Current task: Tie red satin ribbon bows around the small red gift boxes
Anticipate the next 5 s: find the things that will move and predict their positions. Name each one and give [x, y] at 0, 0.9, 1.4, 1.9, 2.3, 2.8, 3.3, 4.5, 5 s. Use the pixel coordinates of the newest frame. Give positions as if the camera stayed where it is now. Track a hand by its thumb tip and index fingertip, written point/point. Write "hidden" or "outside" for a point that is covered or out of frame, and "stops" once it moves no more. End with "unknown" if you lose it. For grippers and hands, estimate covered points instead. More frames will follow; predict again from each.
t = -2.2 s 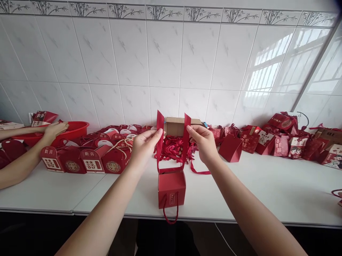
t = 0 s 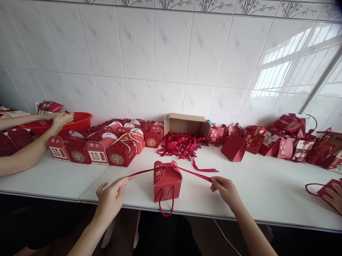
small red gift box with printed panels and cord handle: [167, 182] [168, 182] [168, 184] [169, 184] [169, 185] [170, 186] [169, 187] stops
red satin ribbon: [169, 166] [168, 170] [169, 173] [176, 168] [170, 169] [164, 168] [172, 165] [170, 168] [172, 169]
left hand: [125, 184]/[133, 177] [161, 171]/[156, 166] [159, 169]/[147, 178] [169, 163]/[165, 151] [161, 168]/[160, 159] [162, 162]/[157, 174] [171, 165]/[171, 162] [168, 168]/[168, 168] [170, 171]/[170, 171]
right hand: [210, 177]/[209, 183] [173, 167]/[179, 171] [181, 168]/[191, 177] [179, 163]/[180, 164] [170, 166]/[172, 172] [170, 170]/[168, 171] [168, 165]/[174, 176] [170, 169]/[169, 174] [172, 169]/[169, 177]

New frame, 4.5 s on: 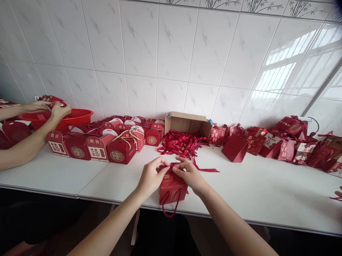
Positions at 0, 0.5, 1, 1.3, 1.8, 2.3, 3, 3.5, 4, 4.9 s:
red satin ribbon: [172, 167] [174, 167] [177, 171] [179, 174] [180, 175] [179, 177] [177, 180] [176, 183] [177, 178] [174, 175]
left hand: [169, 167]/[169, 167] [171, 170]/[171, 170] [171, 171]/[173, 173] [171, 172]/[174, 175] [173, 172]/[173, 176] [169, 168]/[171, 173] [173, 170]/[170, 176] [174, 163]/[173, 171] [175, 170]/[170, 173] [176, 172]/[173, 171]
right hand: [171, 168]/[170, 173] [174, 167]/[170, 176] [180, 175]/[174, 175] [185, 178]/[182, 174] [179, 170]/[178, 168] [184, 172]/[172, 175] [185, 176]/[169, 178] [183, 177]/[169, 182] [185, 175]/[171, 183] [183, 171]/[188, 165]

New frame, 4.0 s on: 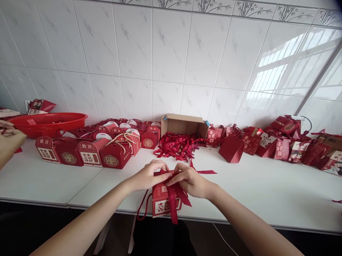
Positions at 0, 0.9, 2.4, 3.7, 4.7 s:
small red gift box with printed panels and cord handle: [166, 195] [164, 192] [167, 193] [164, 199] [163, 202]
left hand: [170, 174]/[165, 177] [172, 176]/[168, 175] [171, 177]/[164, 182] [172, 178]/[171, 179] [171, 181]/[167, 183]
right hand: [181, 180]/[166, 188] [178, 175]/[184, 169] [176, 171]/[177, 173] [171, 184]/[175, 187] [167, 178]/[178, 185]

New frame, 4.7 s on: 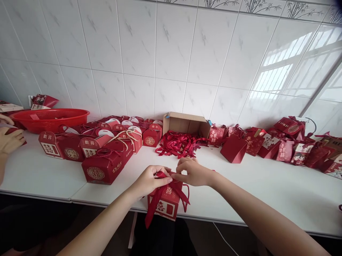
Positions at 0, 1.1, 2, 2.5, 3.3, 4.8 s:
small red gift box with printed panels and cord handle: [165, 199] [174, 197] [266, 154] stops
red satin ribbon: [169, 181] [173, 181] [270, 148] stops
small red gift box with gold lettering and cord handle: [107, 163] [107, 163] [107, 163] [107, 163] [115, 176] [165, 180]
red satin ribbon: [208, 169] [208, 169] [208, 169] [208, 169] [208, 169] [223, 193]
left hand: [174, 179]/[170, 181] [176, 178]/[172, 180] [165, 190]/[164, 180] [164, 191]/[164, 181] [114, 182]/[101, 164] [164, 172]/[161, 170]
right hand: [170, 176]/[180, 183] [188, 203]/[183, 162] [237, 191]/[244, 185] [238, 192]/[244, 185] [239, 192]/[245, 186] [269, 155]/[260, 157]

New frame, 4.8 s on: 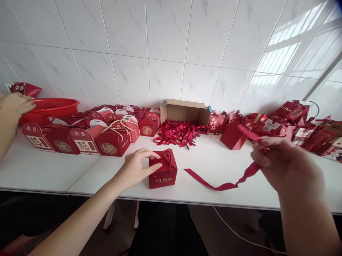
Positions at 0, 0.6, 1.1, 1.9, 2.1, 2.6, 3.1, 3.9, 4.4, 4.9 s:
small red gift box with gold lettering and cord handle: [162, 171] [163, 171] [168, 175] [167, 175] [167, 174] [166, 175] [168, 177] [170, 174] stops
red satin ribbon: [230, 186] [209, 181] [207, 179] [192, 165] [181, 154] [174, 176] [170, 174] [170, 159] stops
left hand: [161, 163]/[158, 160] [162, 159]/[163, 154] [169, 164]/[172, 158] [165, 150]/[166, 147] [163, 168]/[161, 163] [148, 160]/[147, 161] [152, 162]/[149, 162] [117, 171]/[115, 172] [149, 168]/[145, 157] [143, 151]/[138, 151]
right hand: [279, 140]/[269, 143] [187, 149]/[190, 160] [184, 151]/[187, 163] [173, 142]/[173, 148] [208, 113]/[204, 120] [164, 158]/[169, 165] [160, 158]/[170, 159] [191, 159]/[189, 173] [192, 159]/[185, 154] [199, 145]/[196, 150]

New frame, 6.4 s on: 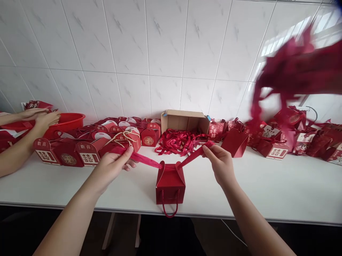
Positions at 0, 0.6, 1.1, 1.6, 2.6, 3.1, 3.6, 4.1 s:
red satin ribbon: [170, 167] [168, 167] [168, 167] [167, 167] [169, 149] [174, 161] [174, 173] [173, 176]
left hand: [136, 148]/[136, 161] [155, 127]/[154, 135] [160, 125]/[160, 132] [159, 119]/[158, 125] [168, 133]/[168, 138] [137, 154]/[135, 153] [159, 171]/[156, 168] [165, 176]/[150, 182]
right hand: [203, 147]/[201, 151] [193, 125]/[191, 122] [187, 125]/[184, 125] [186, 125]/[182, 126] [183, 144]/[173, 147] [211, 159]/[214, 168] [197, 164]/[195, 164] [186, 171]/[200, 178]

